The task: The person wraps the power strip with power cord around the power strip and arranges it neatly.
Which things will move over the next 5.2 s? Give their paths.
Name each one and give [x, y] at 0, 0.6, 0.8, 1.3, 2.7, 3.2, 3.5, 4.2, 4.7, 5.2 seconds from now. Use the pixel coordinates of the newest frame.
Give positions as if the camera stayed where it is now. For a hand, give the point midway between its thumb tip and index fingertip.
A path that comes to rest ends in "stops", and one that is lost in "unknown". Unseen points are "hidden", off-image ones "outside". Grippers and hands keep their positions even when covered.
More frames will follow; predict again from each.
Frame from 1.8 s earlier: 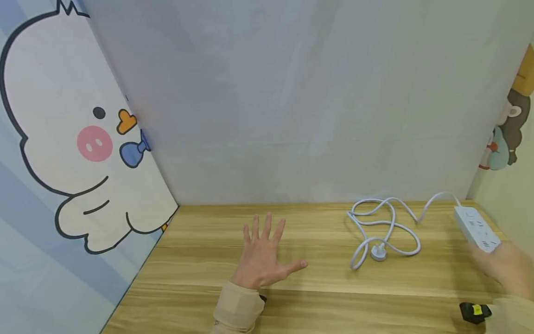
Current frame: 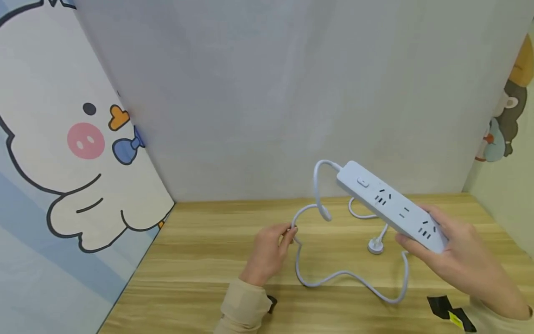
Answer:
white power strip with cord: [392, 207] [391, 205] [394, 203] [414, 187] [398, 208] [386, 265] [386, 253] [395, 204] [421, 191] [410, 194]
left hand: [294, 228] [292, 221] [292, 221] [293, 218] [313, 243] [299, 226] [297, 223] [321, 242] [308, 236] [315, 251]
right hand: [391, 224] [390, 222] [393, 219] [412, 207] [399, 221] [395, 264] [391, 259] [394, 219] [416, 208] [405, 206]

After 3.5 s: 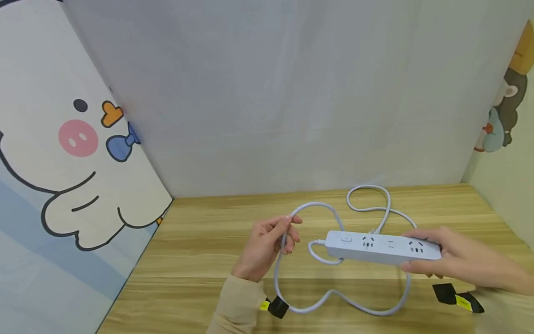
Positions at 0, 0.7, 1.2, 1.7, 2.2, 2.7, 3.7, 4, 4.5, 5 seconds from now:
white power strip with cord: [383, 248] [392, 198] [418, 185] [407, 188] [404, 190] [394, 245] [371, 226] [370, 215] [409, 186] [422, 174]
left hand: [295, 218] [319, 237] [306, 231] [313, 246] [302, 237] [293, 228] [317, 224] [326, 226] [334, 240] [318, 231]
right hand: [389, 253] [391, 213] [414, 201] [403, 199] [402, 199] [401, 241] [368, 232] [369, 223] [402, 199] [413, 186]

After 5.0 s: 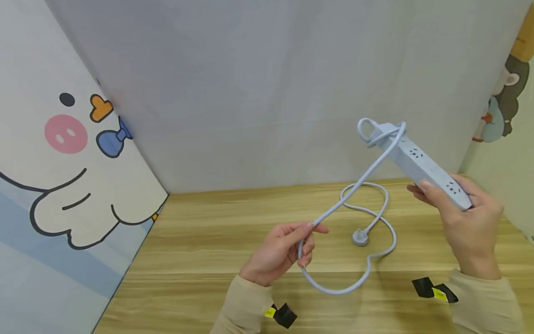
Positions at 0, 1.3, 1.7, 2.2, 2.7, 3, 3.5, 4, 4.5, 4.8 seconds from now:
white power strip with cord: [421, 167] [387, 265] [373, 241] [377, 199] [385, 184] [414, 169] [424, 167] [426, 172] [400, 224] [388, 254]
left hand: [315, 226] [290, 213] [317, 228] [317, 224] [314, 223] [315, 226] [313, 235] [304, 234] [291, 218] [289, 215]
right hand: [412, 179] [394, 258] [371, 243] [374, 206] [383, 194] [406, 180] [418, 176] [425, 183] [404, 219] [392, 245]

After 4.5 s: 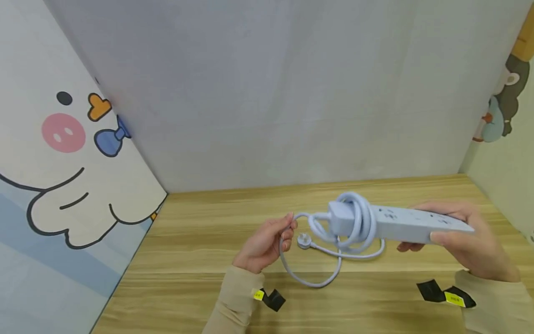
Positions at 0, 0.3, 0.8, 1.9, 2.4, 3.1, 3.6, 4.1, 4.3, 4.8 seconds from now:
white power strip with cord: [399, 225] [387, 254] [370, 253] [396, 180] [419, 170] [426, 179] [391, 247] [376, 276] [365, 267] [360, 213]
left hand: [289, 218] [288, 216] [310, 220] [321, 227] [310, 225] [293, 217] [292, 217] [292, 213] [295, 213] [314, 221]
right hand: [403, 220] [390, 246] [367, 252] [392, 190] [413, 179] [423, 186] [394, 236] [380, 265] [368, 260] [357, 216]

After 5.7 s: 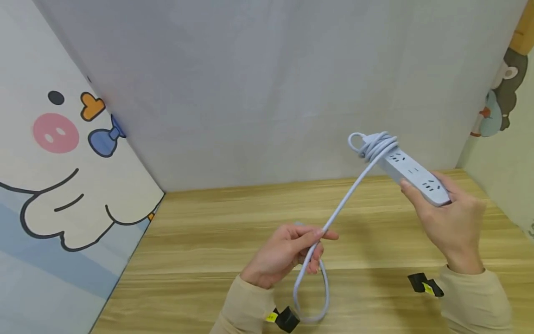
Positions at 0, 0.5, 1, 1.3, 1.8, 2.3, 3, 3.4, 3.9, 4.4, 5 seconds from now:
white power strip with cord: [406, 170] [447, 161] [462, 157] [461, 156] [467, 156] [416, 253] [374, 237] [378, 202] [392, 177] [405, 168] [447, 159]
left hand: [324, 231] [321, 237] [309, 234] [307, 235] [301, 233] [295, 221] [304, 216] [324, 230] [328, 231] [328, 229] [312, 230]
right hand: [401, 179] [433, 168] [451, 164] [449, 165] [457, 167] unknown

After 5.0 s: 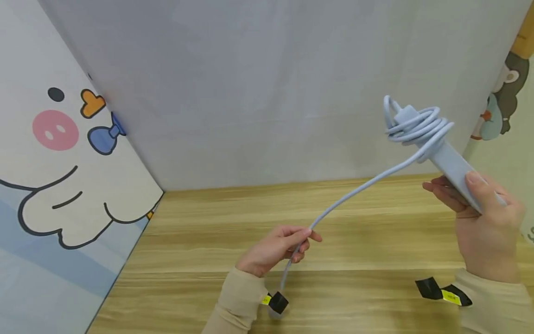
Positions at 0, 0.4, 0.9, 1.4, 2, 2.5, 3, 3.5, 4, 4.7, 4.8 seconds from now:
white power strip with cord: [448, 161] [403, 212] [384, 261] [370, 255] [374, 205] [398, 180] [398, 178] [395, 175] [395, 176] [370, 227] [368, 242]
left hand: [312, 231] [299, 219] [288, 206] [315, 222] [330, 226] [324, 228] [320, 234] [334, 251] [332, 243] [298, 228] [299, 228]
right hand: [439, 174] [408, 207] [387, 247] [368, 251] [371, 207] [394, 188] [399, 185] [393, 183] [396, 183] [377, 222] [373, 233]

